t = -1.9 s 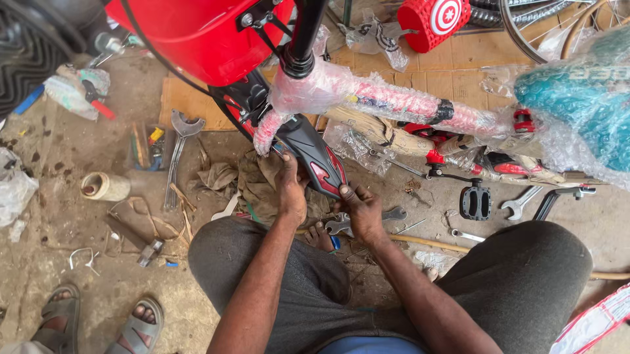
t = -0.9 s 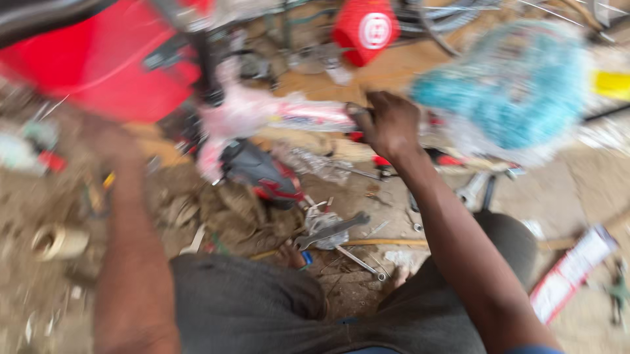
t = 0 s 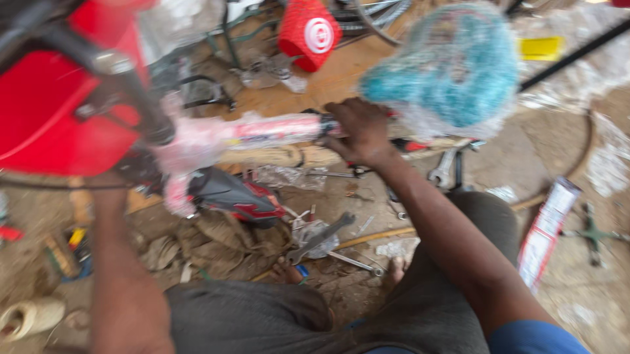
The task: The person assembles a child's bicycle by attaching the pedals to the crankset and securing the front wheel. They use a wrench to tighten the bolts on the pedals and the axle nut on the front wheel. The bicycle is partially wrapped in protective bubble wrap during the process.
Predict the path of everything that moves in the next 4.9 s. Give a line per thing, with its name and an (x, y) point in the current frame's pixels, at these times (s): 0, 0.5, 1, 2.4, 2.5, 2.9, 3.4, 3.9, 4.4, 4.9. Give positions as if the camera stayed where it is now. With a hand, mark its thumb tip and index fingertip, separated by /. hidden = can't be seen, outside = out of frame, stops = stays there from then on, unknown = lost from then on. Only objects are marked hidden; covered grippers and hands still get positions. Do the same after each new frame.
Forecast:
red child's bicycle in bubble wrap: (276, 130) (320, 124) (361, 129) (460, 91) (457, 93) (409, 103) (359, 142) (409, 111) (408, 104) (415, 101)
yellow air hose with brass nozzle: (379, 235) (379, 235) (379, 235) (379, 235) (379, 235) (379, 235) (399, 243) (348, 217) (384, 215) (384, 215)
left hand: (115, 156)/(109, 146) (151, 160)/(148, 150) (187, 172)/(191, 165) (282, 156)/(282, 157) (277, 154)/(276, 155) (273, 152)/(275, 159) (299, 149)/(303, 163) (284, 155)/(285, 166) (288, 151)/(287, 168) (298, 145)/(298, 161)
right hand: (320, 143)/(328, 106) (354, 138)/(371, 110) (405, 138)/(416, 106) (479, 89)/(492, 58) (473, 99)/(501, 57) (346, 238)/(337, 235) (307, 274)/(303, 269) (351, 223)/(343, 207) (305, 184)/(297, 182) (311, 183)/(302, 177)

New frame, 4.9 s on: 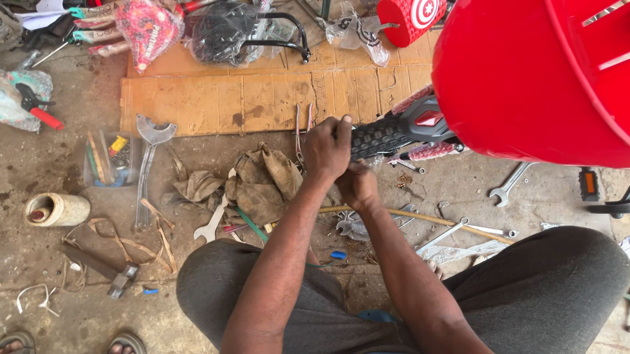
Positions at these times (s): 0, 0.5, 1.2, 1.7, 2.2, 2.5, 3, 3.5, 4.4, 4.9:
red child's bicycle in bubble wrap: (492, 103) (496, 100) (499, 103) (496, 107) (491, 107) (498, 110) (497, 115) (485, 114) (533, 133) (545, 104)
yellow air hose with brass nozzle: (408, 214) (408, 214) (408, 214) (408, 214) (408, 214) (406, 212) (347, 195) (361, 209) (423, 272) (413, 222)
left hand: (346, 118)/(341, 136) (349, 109)/(341, 127) (348, 113)/(342, 129) (348, 114)/(342, 132) (351, 109)/(345, 127) (366, 114)/(358, 136) (359, 118)/(346, 142) (327, 140)/(328, 139) (348, 138)/(339, 153) (354, 156)/(363, 160)
right hand: (346, 163)/(338, 155) (345, 161)/(344, 158) (350, 155)/(348, 150) (346, 155)/(351, 157) (338, 193)/(335, 189) (299, 223)/(300, 219) (346, 205)/(352, 198) (352, 212)/(355, 211) (386, 197)/(375, 197) (372, 203)/(374, 199)

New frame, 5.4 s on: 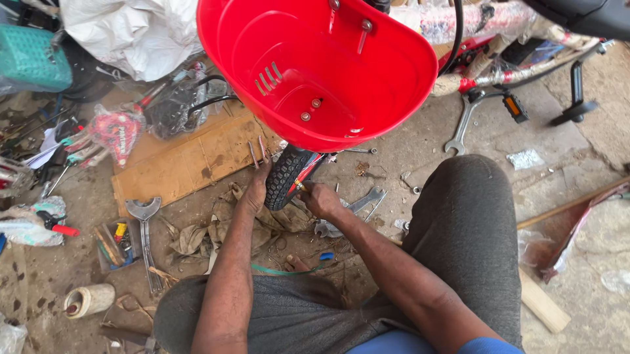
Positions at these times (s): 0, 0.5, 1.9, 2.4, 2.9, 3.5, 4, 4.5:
red child's bicycle in bubble wrap: (404, 64) (419, 62) (434, 43) (411, 31) (386, 33) (395, 51) stops
yellow air hose with brass nozzle: (303, 190) (299, 193) (306, 199) (266, 201) (268, 286) stops
left hand: (266, 156)/(289, 163) (271, 156)/(290, 169) (306, 182)/(285, 160) (270, 161)/(240, 141) (243, 163)/(215, 148) (223, 134)/(229, 151) (215, 135)/(228, 146) (215, 135)/(224, 148)
right hand: (298, 194)/(304, 191) (301, 198)/(305, 190) (307, 197)/(311, 197) (292, 194)/(297, 192) (295, 192)/(293, 192) (268, 165)/(268, 162) (264, 160)/(262, 157) (256, 161)/(253, 159)

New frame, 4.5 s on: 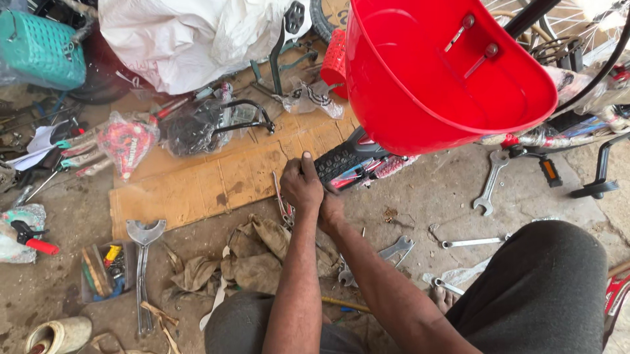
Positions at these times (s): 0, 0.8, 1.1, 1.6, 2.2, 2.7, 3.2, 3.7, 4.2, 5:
red child's bicycle in bubble wrap: (497, 103) (520, 76) (523, 79) (533, 69) (574, 67) (575, 58) (574, 71) (556, 87) (466, 112) (296, 155)
left hand: (306, 154)/(306, 169) (320, 125)/(317, 137) (376, 140)/(353, 127) (277, 207)/(276, 211) (361, 135)/(343, 127) (346, 147)/(317, 131) (369, 140)/(346, 130) (355, 151)/(345, 147) (340, 146)/(326, 140) (378, 148)/(353, 125)
right hand: (317, 186)/(313, 184) (391, 161)/(395, 154) (388, 154)/(385, 155) (399, 158)/(399, 151) (405, 165)/(413, 158) (411, 154)/(419, 147) (401, 172)/(403, 166) (562, 76)/(586, 56) (374, 97)/(376, 92) (379, 193)/(376, 184)

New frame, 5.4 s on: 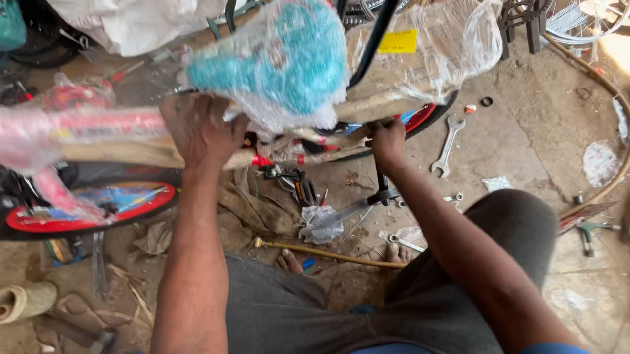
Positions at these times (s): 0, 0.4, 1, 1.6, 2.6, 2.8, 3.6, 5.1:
red child's bicycle in bubble wrap: (162, 126) (227, 121) (221, 113) (219, 115) (216, 109) (217, 112) (219, 111) (223, 92)
left hand: (238, 112)/(223, 105) (315, 150)/(303, 141) (319, 147)/(304, 133) (301, 142)/(294, 137) (313, 132)/(297, 122) (314, 140)/(296, 125) (319, 126)/(300, 116) (308, 120)/(292, 110)
right hand: (372, 121)/(371, 119) (362, 105)/(363, 111) (365, 106)/(365, 103) (365, 106)/(367, 103) (364, 103)/(369, 97) (362, 103)/(367, 98) (364, 101)/(370, 95) (351, 148)/(352, 142)

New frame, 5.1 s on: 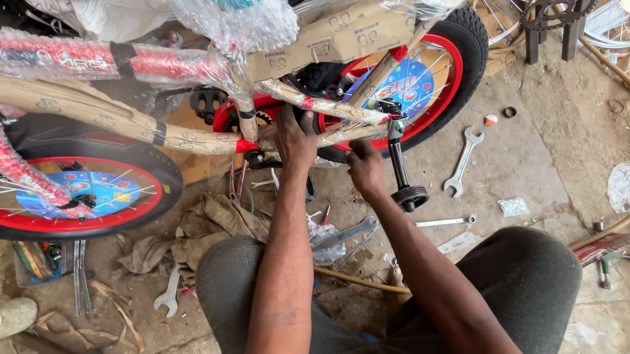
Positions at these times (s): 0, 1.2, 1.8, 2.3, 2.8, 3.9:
yellow air hose with brass nozzle: (359, 282) (359, 282) (359, 282) (359, 282) (359, 282) (357, 245)
right hand: (354, 150)/(355, 143) (347, 141)/(344, 133) (348, 138)/(348, 138) (344, 140)/(345, 134) (323, 236)/(315, 240) (349, 240)/(336, 234)

